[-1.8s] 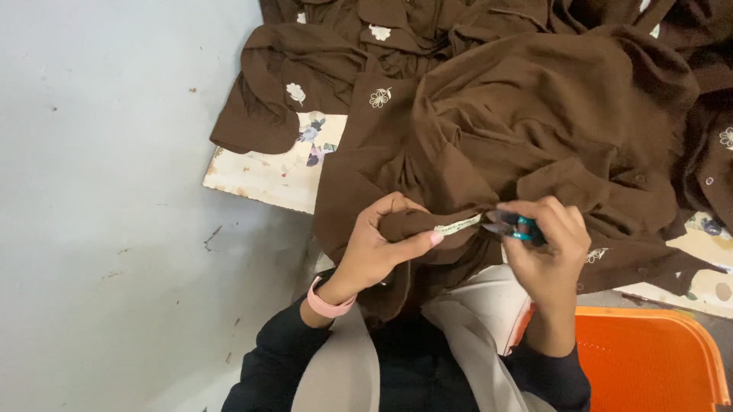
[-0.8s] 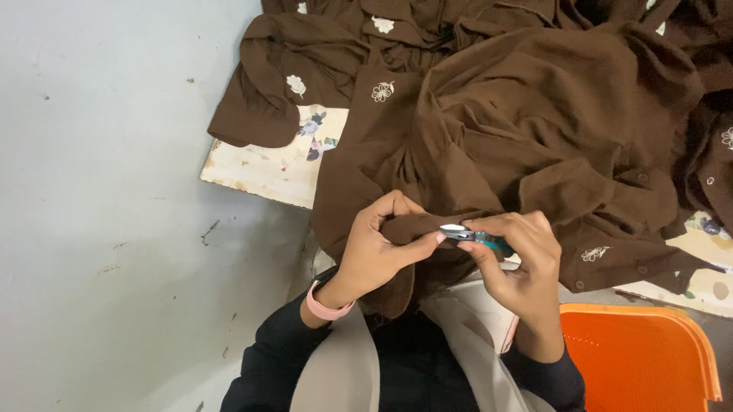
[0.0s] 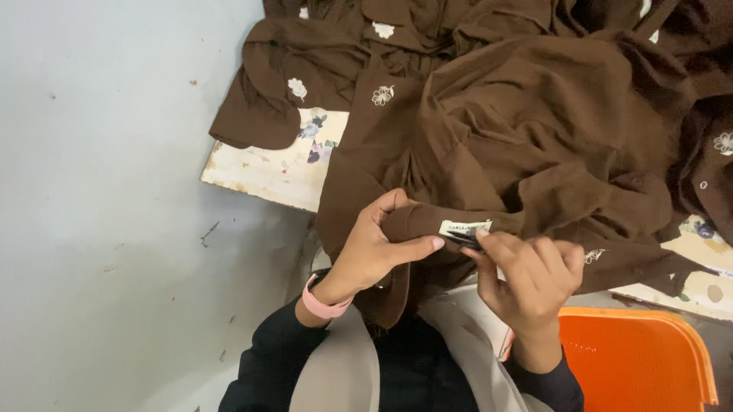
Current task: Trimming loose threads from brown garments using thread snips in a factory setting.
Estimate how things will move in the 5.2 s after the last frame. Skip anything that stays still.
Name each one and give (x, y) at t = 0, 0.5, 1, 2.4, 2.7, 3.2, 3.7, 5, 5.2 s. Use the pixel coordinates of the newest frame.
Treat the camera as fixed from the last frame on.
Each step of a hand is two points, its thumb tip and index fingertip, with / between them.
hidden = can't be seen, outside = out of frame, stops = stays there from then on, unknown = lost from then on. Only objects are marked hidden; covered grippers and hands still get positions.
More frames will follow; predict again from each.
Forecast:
teal thread snips: (470, 241) (460, 246) (455, 235) hidden (697, 122) (501, 250) (464, 261) (486, 293) (474, 302)
brown garment with white flower embroidery: (510, 166) (509, 176) (508, 177) (535, 160) (507, 158) (503, 171) (503, 169) (480, 188) (480, 188)
left hand: (440, 244)/(417, 229) (439, 241)/(401, 237) (419, 213)/(392, 179) (387, 135)/(370, 90) (369, 146)/(360, 110) (449, 235)/(440, 206) (412, 230)/(405, 230) (345, 339)/(342, 319) (370, 329)/(367, 307)

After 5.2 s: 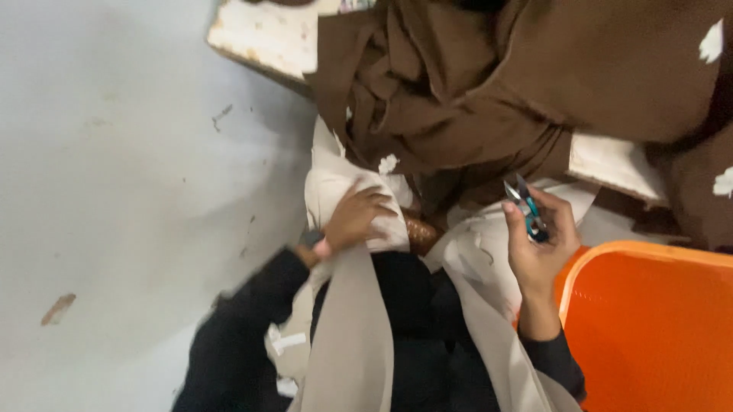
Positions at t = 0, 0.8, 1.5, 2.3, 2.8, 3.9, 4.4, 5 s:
teal thread snips: (527, 209) (587, 200) (637, 127) (620, 108) (605, 131) hidden hidden (663, 72)
brown garment with white flower embroidery: (550, 69) (550, 69) (619, 21) (649, 17) (644, 15) (696, 14) outside outside
left hand: (395, 237)/(394, 216) (475, 244)/(460, 241) (500, 80)/(485, 12) (562, 86)/(575, 20) (548, 78)/(542, 78) (360, 84)/(398, 19) outside outside
right hand: (508, 203)/(533, 193) (569, 194)/(596, 180) (632, 106)/(616, 77) (565, 102)/(609, 53) (564, 118)/(574, 109) unknown

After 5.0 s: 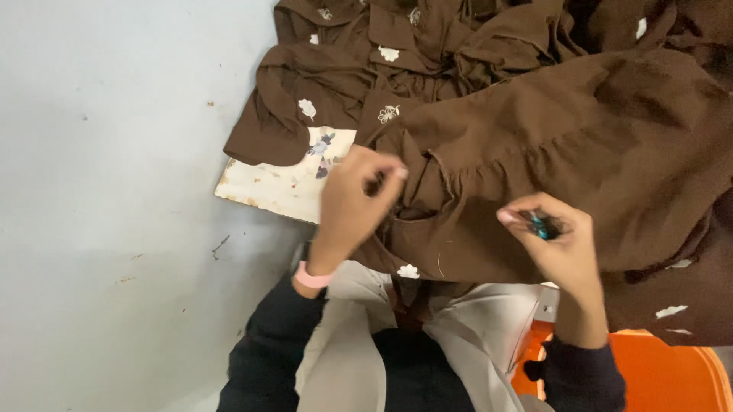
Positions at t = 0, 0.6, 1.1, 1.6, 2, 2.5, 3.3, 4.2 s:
teal thread snips: (541, 227) (514, 242) (536, 226) (511, 268) (415, 236) (406, 224) (448, 262) (465, 243)
brown garment with white flower embroidery: (538, 177) (531, 179) (524, 172) (520, 175) (505, 173) (489, 173) (497, 175) (499, 171)
left hand: (401, 171)/(405, 171) (385, 212)/(383, 219) (260, 258)/(262, 231) (405, 223)/(395, 208) (376, 199)/(378, 201) (358, 209)/(357, 211) (392, 229)/(383, 225) (278, 234)/(272, 226)
right hand: (500, 220)/(506, 216) (483, 234)/(485, 228) (503, 207)/(507, 211) (475, 273)/(478, 279) (396, 236)/(429, 234) (394, 222)/(415, 216) (422, 258)/(435, 243) (433, 236)/(458, 218)

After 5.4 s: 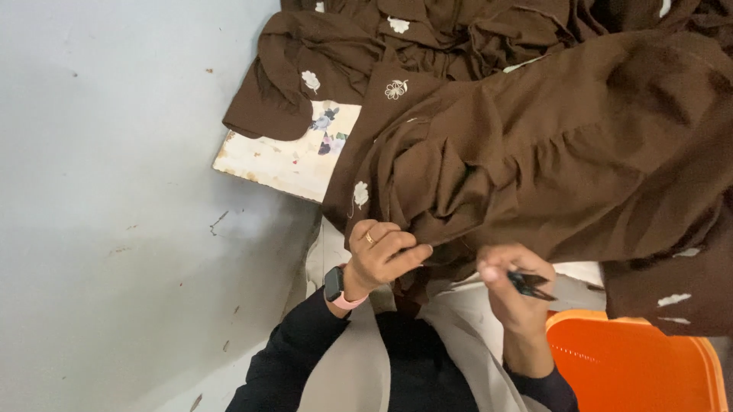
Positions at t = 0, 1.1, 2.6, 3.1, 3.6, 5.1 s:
teal thread snips: (527, 285) (503, 312) (571, 279) (524, 289) (504, 290) (476, 265)
brown garment with white flower embroidery: (544, 160) (555, 172) (534, 191) (548, 189) (556, 192) (568, 222)
left hand: (427, 241)/(421, 253) (461, 284)/(458, 282) (372, 235)/(361, 231) (449, 266)/(455, 254) (392, 260)/(398, 257) (433, 248)/(424, 229)
right hand: (482, 264)/(485, 261) (461, 308)/(489, 283) (526, 249)/(537, 248) (502, 272)/(505, 269) (499, 296)/(495, 285) (422, 241)/(422, 241)

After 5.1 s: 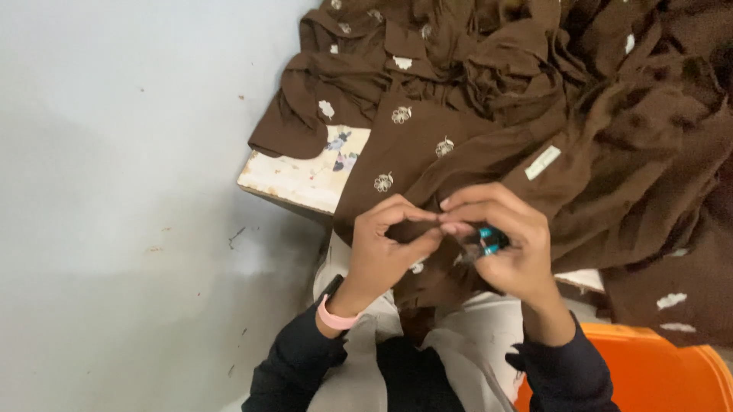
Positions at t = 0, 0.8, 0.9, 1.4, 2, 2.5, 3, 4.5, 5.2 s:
teal thread snips: (486, 241) (441, 202) (441, 204) (470, 213) (485, 213) (493, 238) (524, 286) (494, 237) (487, 230)
brown garment with white flower embroidery: (561, 200) (528, 174) (527, 173) (541, 171) (550, 167) (548, 165) (548, 169) stops
left hand: (447, 234)/(439, 217) (420, 213)/(405, 227) (423, 214)/(409, 225) (433, 212)/(428, 216) (457, 206)/(442, 222) (471, 218)/(457, 223) (479, 227)/(489, 225) (464, 230)/(451, 235) (465, 226)/(461, 237)
right hand: (438, 223)/(438, 223) (448, 201)/(450, 190) (444, 202)/(449, 194) (468, 212)/(470, 207) (474, 217)/(480, 206) (492, 230)/(468, 216) (486, 276)/(487, 267) (487, 232)/(497, 228) (491, 230)/(492, 225)

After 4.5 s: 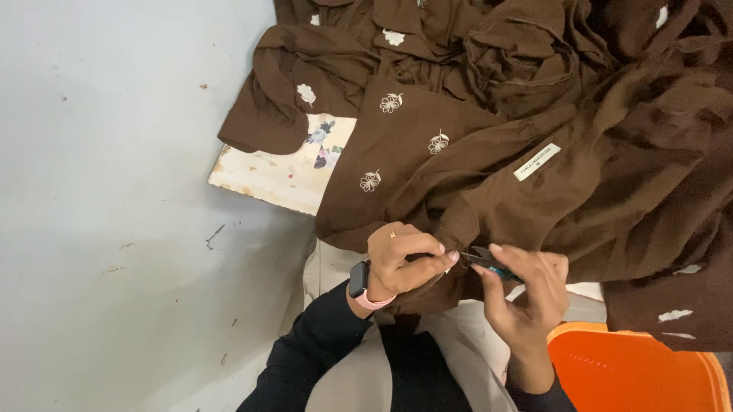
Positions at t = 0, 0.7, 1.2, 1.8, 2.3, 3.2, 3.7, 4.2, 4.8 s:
teal thread snips: (489, 263) (481, 255) (478, 257) (478, 258) (520, 321) (482, 280) (462, 259) (453, 249) (500, 226)
brown garment with white flower embroidery: (555, 195) (555, 193) (558, 195) (557, 195) (560, 191) (557, 197) (555, 204) (548, 197) (539, 190)
left hand: (456, 251)/(441, 256) (456, 248)/(451, 262) (461, 255)/(449, 269) (453, 258)/(444, 281) (429, 248)/(416, 244) (433, 260)/(429, 233) (418, 264)/(418, 245) (414, 259)/(411, 245) (364, 235)/(364, 215)
right hand: (481, 256)/(493, 254) (485, 255)/(487, 250) (485, 257)/(487, 254) (486, 262)/(491, 251) (501, 298)/(476, 310) (447, 240)/(445, 263) (455, 264)/(459, 245) (447, 250)/(449, 245) (523, 195)/(511, 201)

